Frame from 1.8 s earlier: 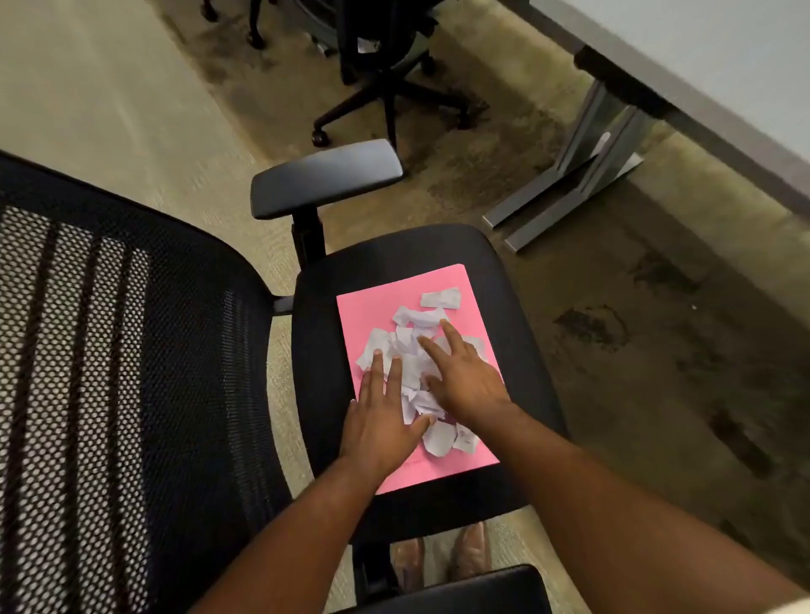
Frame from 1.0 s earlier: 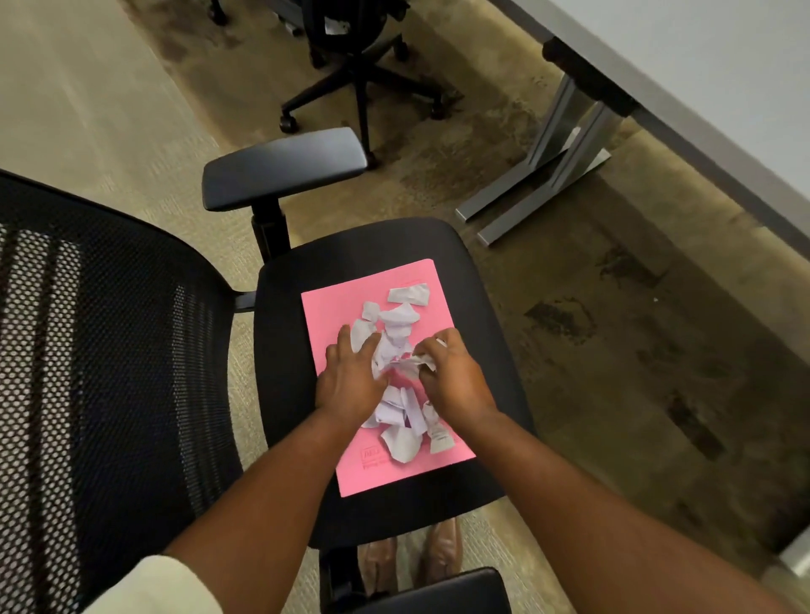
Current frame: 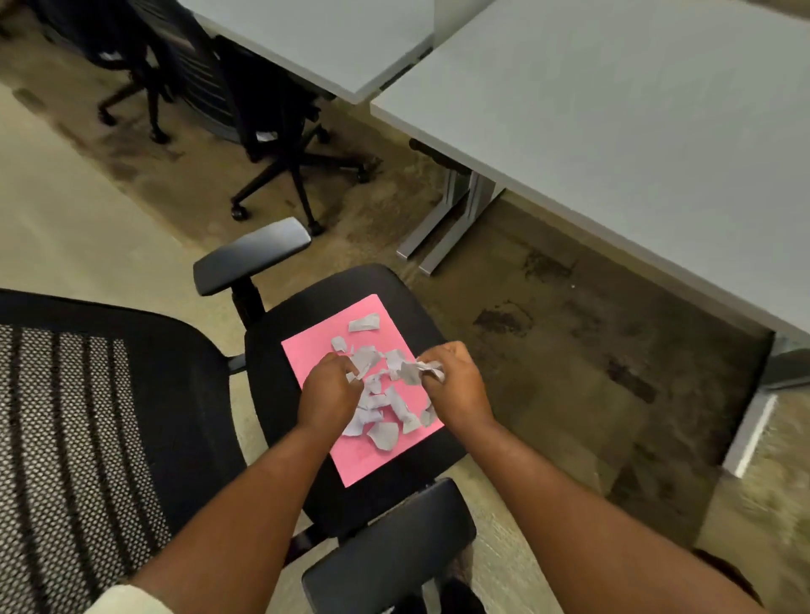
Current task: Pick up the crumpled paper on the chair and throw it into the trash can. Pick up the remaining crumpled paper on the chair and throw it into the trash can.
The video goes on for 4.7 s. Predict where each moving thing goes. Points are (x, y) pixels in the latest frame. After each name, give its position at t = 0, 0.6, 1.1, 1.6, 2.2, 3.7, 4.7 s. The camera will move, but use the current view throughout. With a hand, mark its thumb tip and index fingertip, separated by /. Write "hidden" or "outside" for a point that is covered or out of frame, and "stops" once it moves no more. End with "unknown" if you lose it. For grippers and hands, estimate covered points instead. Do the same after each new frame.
bunch of crumpled white paper scraps: (357, 368) (491, 411) (785, 563) outside outside hidden hidden
bunch of crumpled white paper scraps: (421, 371) (584, 448) outside outside outside hidden hidden
left hand: (355, 378)/(355, 376) (479, 423)/(482, 426) (764, 576)/(780, 587) outside outside outside (406, 416)/(373, 356)
right hand: (421, 373)/(417, 366) (584, 446)/(580, 436) outside outside outside outside (528, 407)/(570, 355)

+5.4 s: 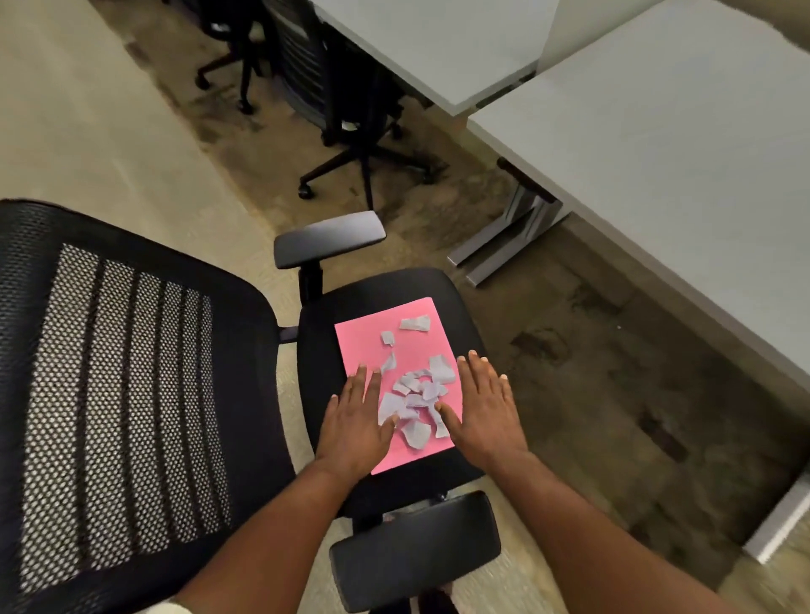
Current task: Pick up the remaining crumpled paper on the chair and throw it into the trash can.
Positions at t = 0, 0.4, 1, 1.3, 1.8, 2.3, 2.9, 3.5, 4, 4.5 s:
bunch of crumpled white paper scraps: (395, 406) (395, 406) (399, 404) (398, 404) (406, 395) (414, 393) (438, 390) (612, 471) outside outside
bunch of crumpled white paper scraps: (420, 429) (420, 429) (422, 406) (427, 400) (440, 400) (455, 402) (503, 384) (695, 511) outside outside
left hand: (398, 412)/(375, 368) (415, 430)/(399, 392) (412, 423)/(408, 404) (399, 416)/(401, 404) (410, 407)/(410, 400) (409, 397)/(408, 392) (446, 395)/(448, 381) (605, 485)/(603, 489) outside outside
right hand: (436, 400)/(464, 356) (425, 425)/(432, 379) (422, 407)/(414, 392) (430, 408)/(422, 400) (441, 411)/(433, 402) (455, 413)/(446, 403) (501, 392)/(501, 383) (705, 538)/(697, 520) outside outside

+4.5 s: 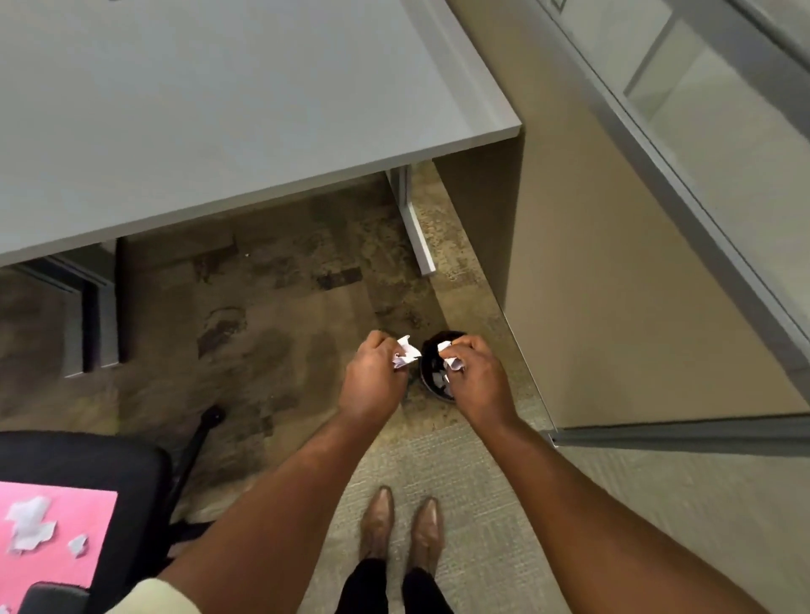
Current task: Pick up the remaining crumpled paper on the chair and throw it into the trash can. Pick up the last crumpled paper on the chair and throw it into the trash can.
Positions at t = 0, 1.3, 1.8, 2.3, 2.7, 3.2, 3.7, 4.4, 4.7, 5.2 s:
bunch of crumpled white paper scraps: (405, 352) (456, 372) (458, 360) hidden hidden hidden hidden hidden hidden hidden
left hand: (404, 366)/(403, 359) (460, 376)/(457, 353) (455, 367)/(442, 339) (385, 357)/(360, 320) (215, 381)/(172, 339) outside outside outside outside outside
right hand: (456, 369)/(445, 356) (469, 374)/(477, 355) (461, 366)/(480, 342) (413, 347)/(440, 304) (293, 342)/(321, 276) (79, 407)/(107, 318) outside outside outside outside

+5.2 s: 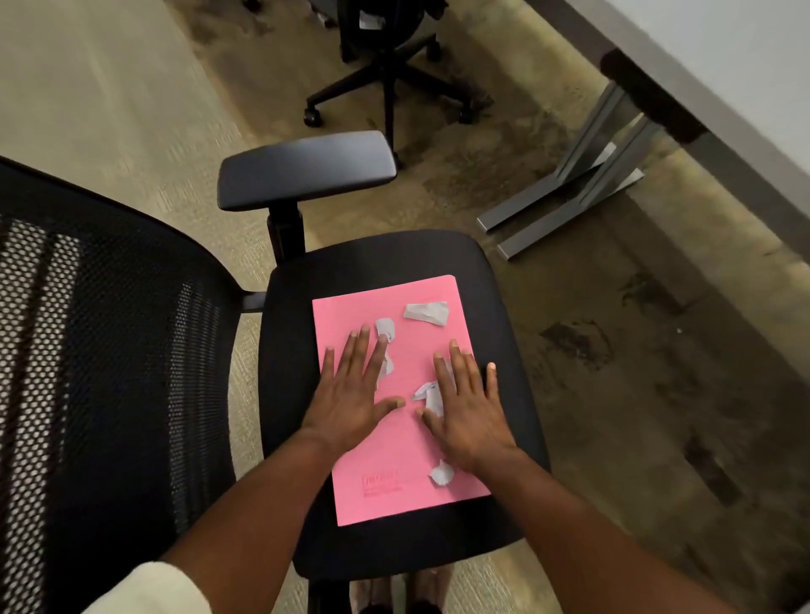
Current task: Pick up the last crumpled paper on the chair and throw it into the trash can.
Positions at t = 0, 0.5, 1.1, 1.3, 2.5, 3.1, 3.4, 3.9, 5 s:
bunch of crumpled white paper scraps: (385, 344) (391, 355) (399, 408) (398, 424) (429, 441) (499, 440) (662, 516) outside outside
bunch of crumpled white paper scraps: (430, 396) (442, 376) (418, 329) (415, 338) (468, 389) (587, 431) (786, 561) outside outside
left hand: (404, 392)/(381, 331) (395, 366)/(389, 338) (405, 407)/(399, 399) (402, 420)/(396, 415) (428, 450)/(433, 426) (492, 450)/(502, 413) (641, 524)/(661, 507) outside outside
right hand: (419, 402)/(438, 353) (440, 402)/(430, 366) (431, 345)/(416, 328) (428, 345)/(416, 327) (477, 405)/(467, 375) (598, 467)/(589, 416) outside/(808, 558) outside outside

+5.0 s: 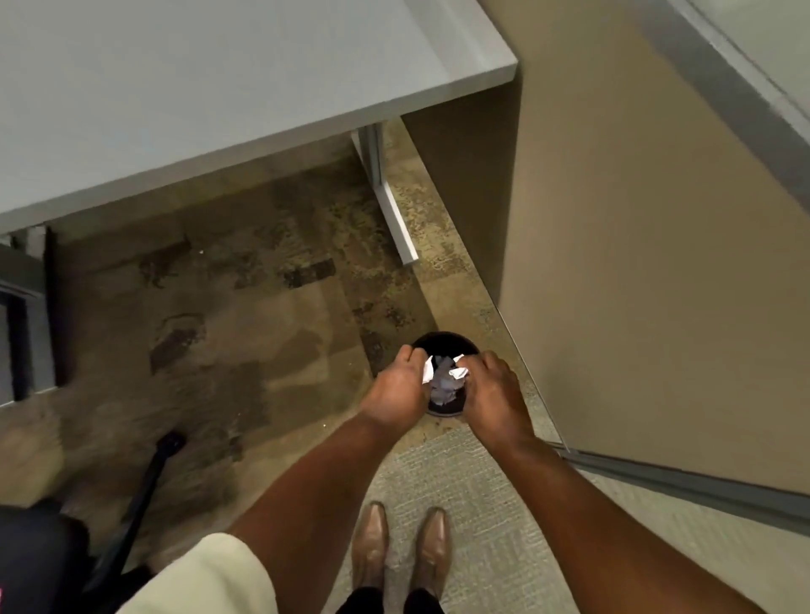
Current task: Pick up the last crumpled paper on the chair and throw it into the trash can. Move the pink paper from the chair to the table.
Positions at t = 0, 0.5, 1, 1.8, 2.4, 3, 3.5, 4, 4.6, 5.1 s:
bunch of crumpled white paper scraps: (428, 370) (451, 366) (447, 368) hidden hidden hidden hidden hidden hidden hidden
left hand: (428, 385)/(427, 364) (448, 376)/(450, 365) (447, 372)/(441, 348) (369, 366)/(337, 306) (27, 428)/outside outside outside outside outside outside
right hand: (471, 389)/(463, 366) (459, 380)/(456, 365) (454, 376)/(460, 356) (404, 348)/(436, 293) (128, 373)/(168, 256) outside outside outside outside outside

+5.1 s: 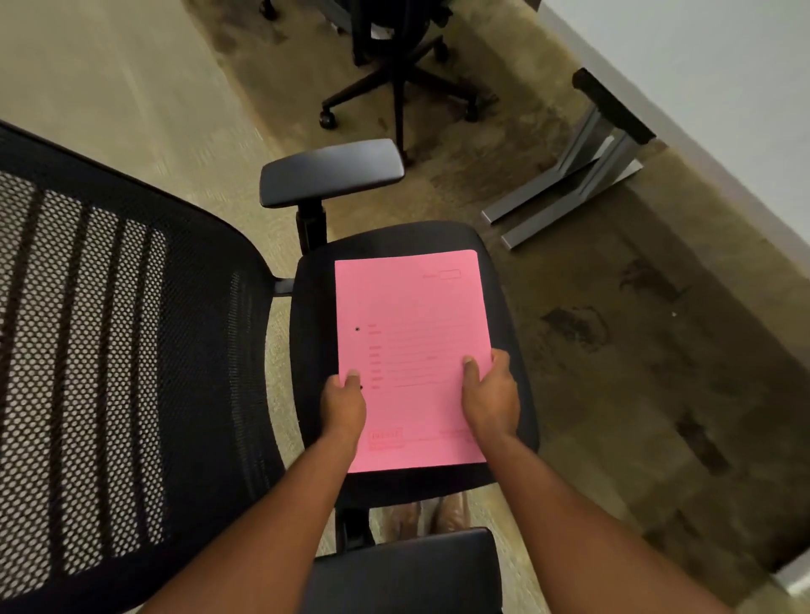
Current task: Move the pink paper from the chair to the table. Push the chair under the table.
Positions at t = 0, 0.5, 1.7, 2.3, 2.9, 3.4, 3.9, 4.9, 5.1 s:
pink paper folder: (414, 360) (497, 309) outside outside outside outside outside outside outside
left hand: (352, 374)/(361, 383) (409, 322)/(420, 329) outside outside outside outside outside outside unknown
right hand: (472, 357)/(485, 360) (637, 328)/(655, 329) outside outside outside outside outside unknown

